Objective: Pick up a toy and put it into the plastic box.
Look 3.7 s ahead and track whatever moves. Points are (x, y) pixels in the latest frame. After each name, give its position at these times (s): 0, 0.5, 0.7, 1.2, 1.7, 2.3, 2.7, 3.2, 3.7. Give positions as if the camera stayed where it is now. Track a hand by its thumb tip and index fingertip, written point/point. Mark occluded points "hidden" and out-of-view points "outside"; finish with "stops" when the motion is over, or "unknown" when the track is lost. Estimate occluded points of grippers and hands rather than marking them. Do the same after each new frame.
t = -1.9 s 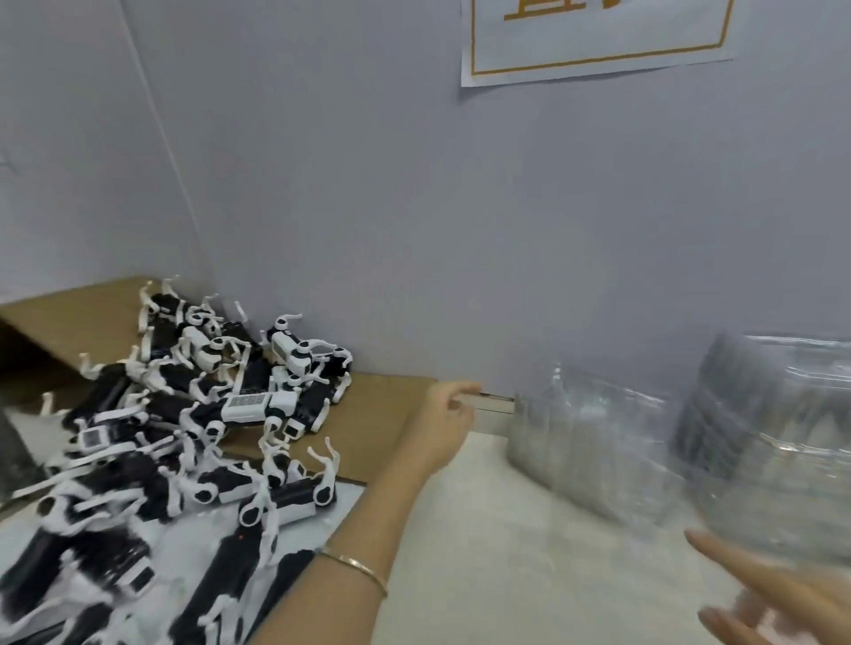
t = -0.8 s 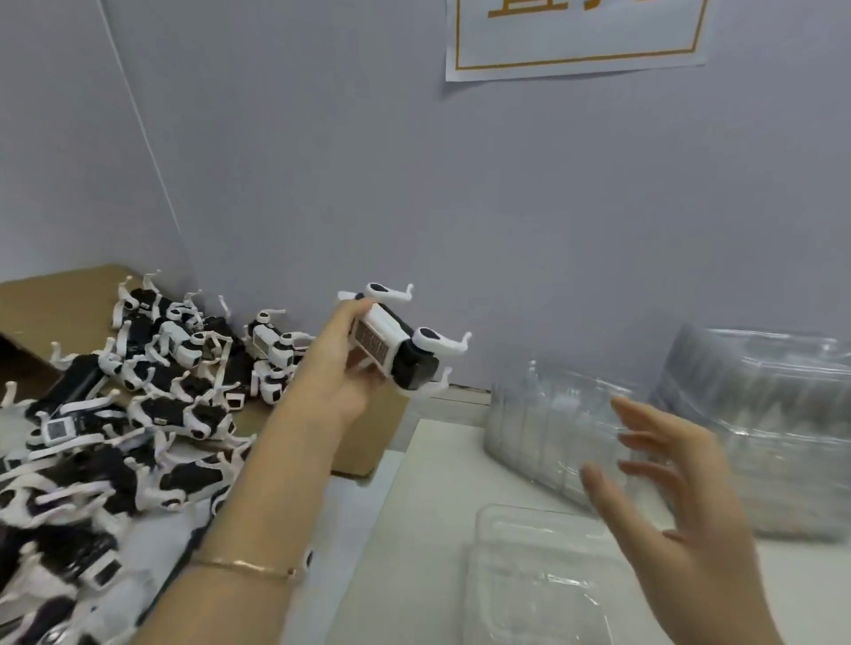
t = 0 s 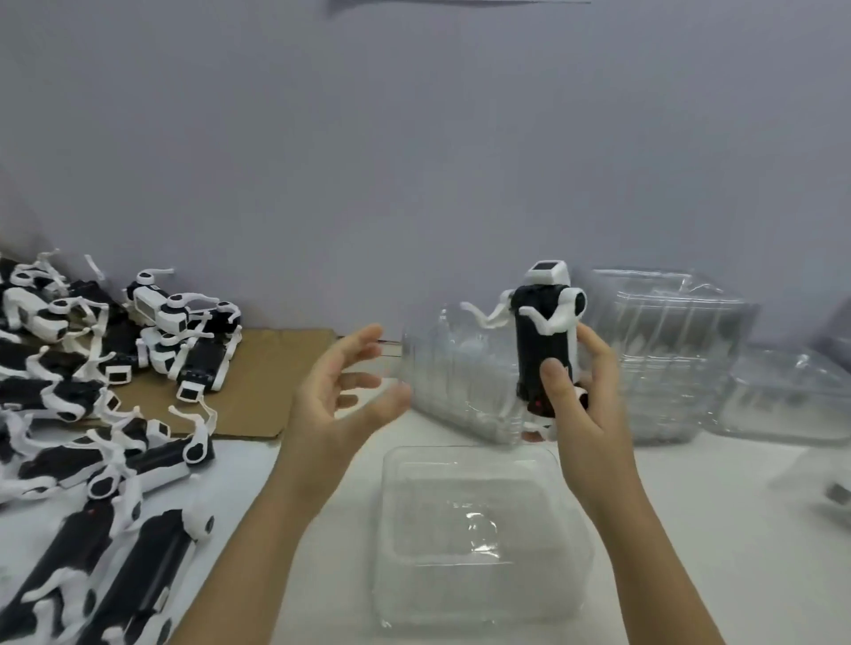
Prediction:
black and white robot dog toy: (545, 343) (646, 328) (622, 324) (441, 467) (437, 504) (449, 447) (440, 428) (444, 431) (451, 433)
clear plastic box: (479, 535) (454, 473) (458, 479) (443, 546) (436, 538) (454, 459) (444, 443) (442, 446) (455, 449)
left hand: (413, 405)/(388, 324) (408, 558)/(358, 393) (399, 540)/(369, 396) (397, 569)/(374, 427) (397, 567)/(373, 429) (421, 420)/(391, 370) (413, 416)/(386, 362) (415, 440)/(390, 384) (413, 429)/(377, 373)
right hand: (542, 357)/(566, 319) (636, 337)/(622, 310) (615, 330)/(608, 303) (460, 469)/(431, 427) (437, 509)/(412, 477) (501, 425)/(519, 378) (480, 423)/(515, 368) (477, 442)/(518, 377) (487, 436)/(537, 382)

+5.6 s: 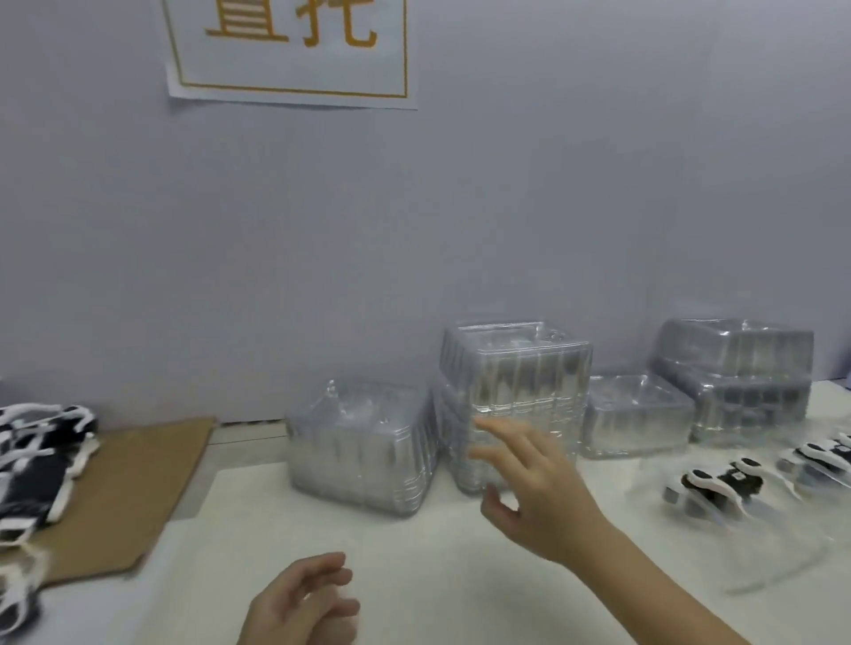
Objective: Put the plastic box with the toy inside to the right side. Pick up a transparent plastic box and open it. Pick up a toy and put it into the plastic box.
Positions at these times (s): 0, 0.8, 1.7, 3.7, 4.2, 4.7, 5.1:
stack of clear plastic boxes: (362, 446) (320, 493) (329, 484) hidden (286, 479) stops
black and white robot dog toy: (36, 485) (36, 485) (36, 485) (36, 485) (90, 469) (174, 443) (284, 409)
left hand: (331, 595)/(346, 574) (311, 530)/(304, 515) (322, 508)/(284, 490) unknown
right hand: (489, 487)/(469, 453) (328, 497)/(348, 460) (361, 481)/(379, 443) unknown

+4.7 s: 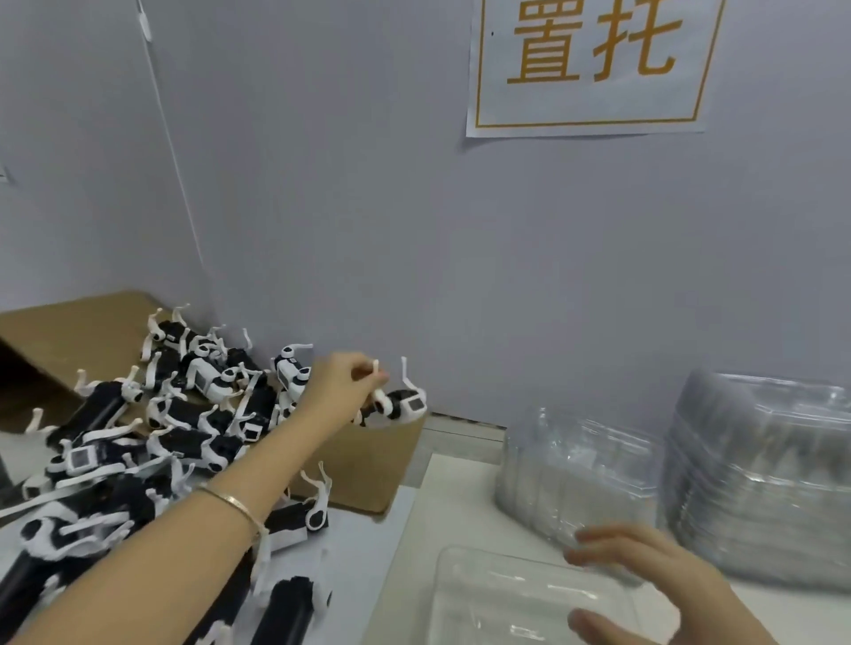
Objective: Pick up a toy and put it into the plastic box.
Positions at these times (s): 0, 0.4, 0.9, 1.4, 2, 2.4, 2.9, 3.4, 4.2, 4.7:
clear plastic box: (529, 601) (529, 601) (529, 601) (529, 601) (529, 601) (529, 601) outside outside (538, 526) (550, 530)
black and white robot dog toy: (478, 428) (614, 428) (583, 462) (600, 465) (546, 468) (573, 495) (540, 566) (537, 641) (544, 523) (549, 516)

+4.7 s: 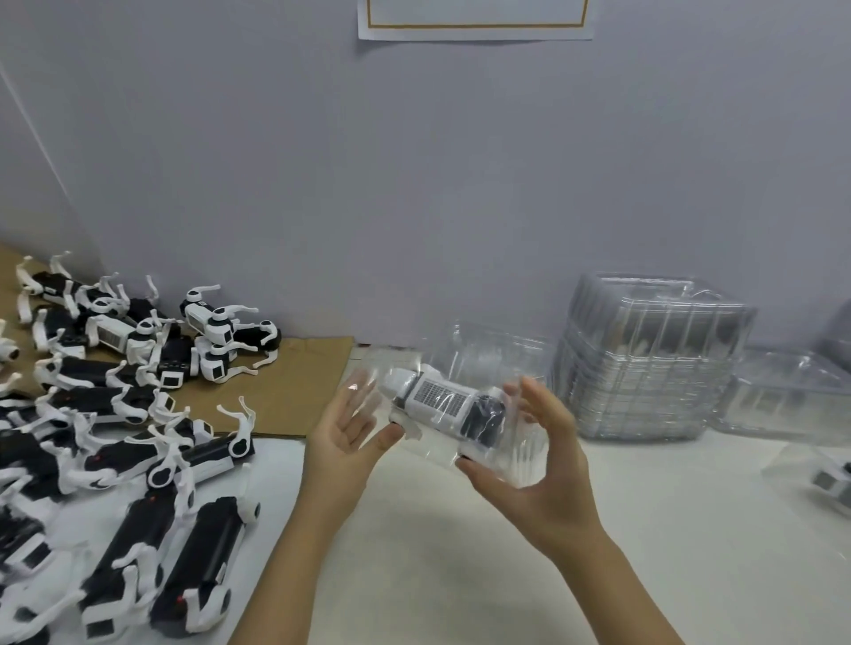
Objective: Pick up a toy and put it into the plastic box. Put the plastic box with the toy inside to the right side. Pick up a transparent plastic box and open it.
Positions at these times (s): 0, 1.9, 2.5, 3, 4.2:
stack of clear plastic boxes: (495, 362) hidden (485, 356) (510, 349) (546, 345)
clear plastic box: (449, 418) hidden (801, 415) stops
black and white robot dog toy: (445, 404) hidden hidden hidden (840, 435)

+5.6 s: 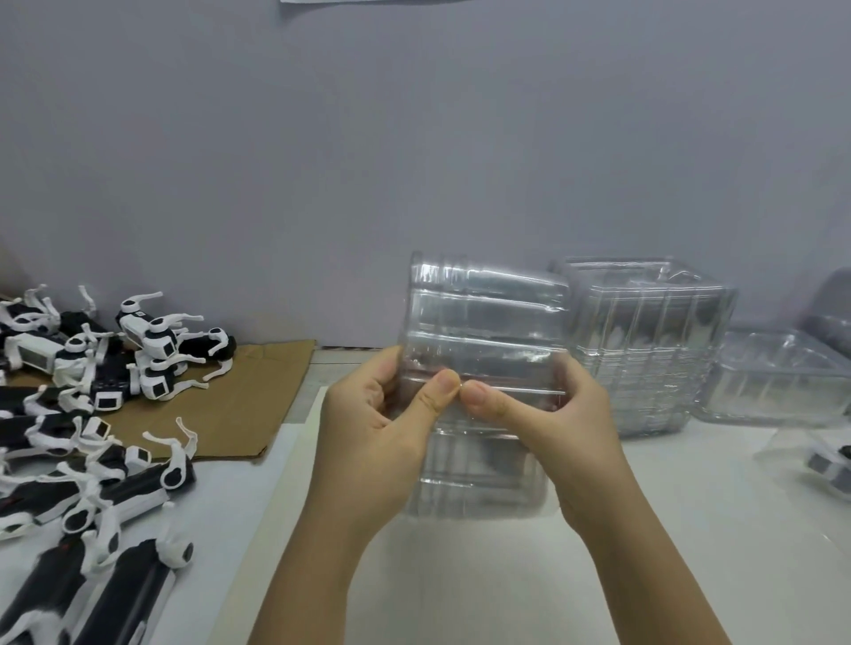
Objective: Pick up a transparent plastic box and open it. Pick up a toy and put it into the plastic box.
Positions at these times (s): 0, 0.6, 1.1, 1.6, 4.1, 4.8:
stack of clear plastic boxes: (481, 383) (496, 384) (499, 380) (501, 403) (400, 387) (400, 387)
black and white robot dog toy: (146, 332) (146, 332) (146, 332) (146, 332) hidden (436, 400)
left hand: (457, 375)/(461, 384) (464, 374)/(462, 355) (490, 386)/(483, 365) (496, 404)/(444, 407) unknown
right hand: (451, 412)/(486, 358) (490, 417)/(511, 367) (510, 393)/(582, 263) (489, 394)/(567, 293) unknown

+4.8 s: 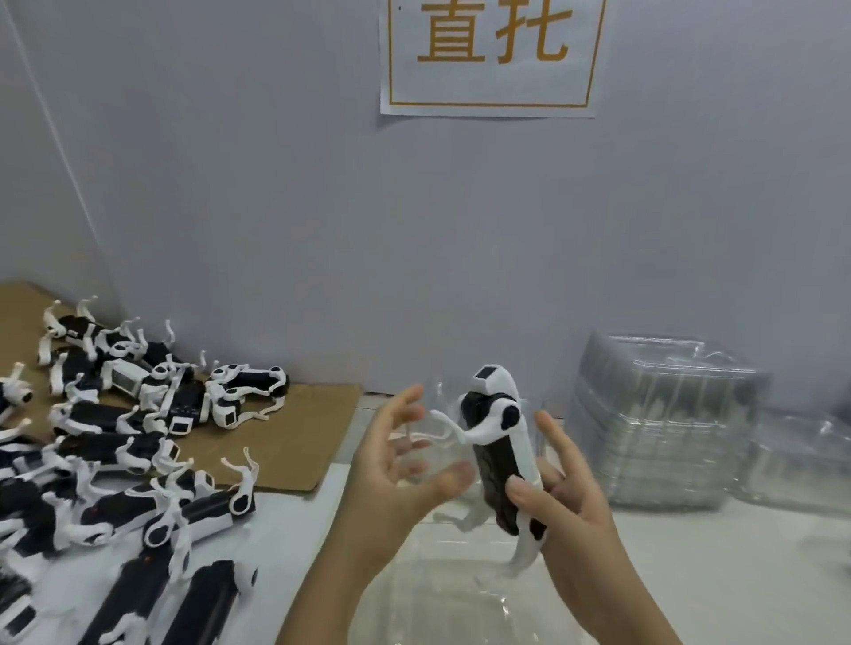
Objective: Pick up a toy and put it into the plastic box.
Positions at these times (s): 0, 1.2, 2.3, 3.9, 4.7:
clear plastic box: (479, 588) (479, 588) (479, 588) (474, 500) (618, 604)
black and white robot dog toy: (504, 452) (456, 481) (494, 603) (476, 485) (619, 586)
left hand: (474, 476)/(436, 396) (463, 486)/(434, 463) (412, 613)/(390, 513) (422, 505)/(384, 446) (472, 555)/(485, 547)
right hand: (506, 489)/(529, 407) (469, 515)/(467, 461) (560, 534)/(567, 496) (500, 499)/(550, 409) outside/(461, 579)

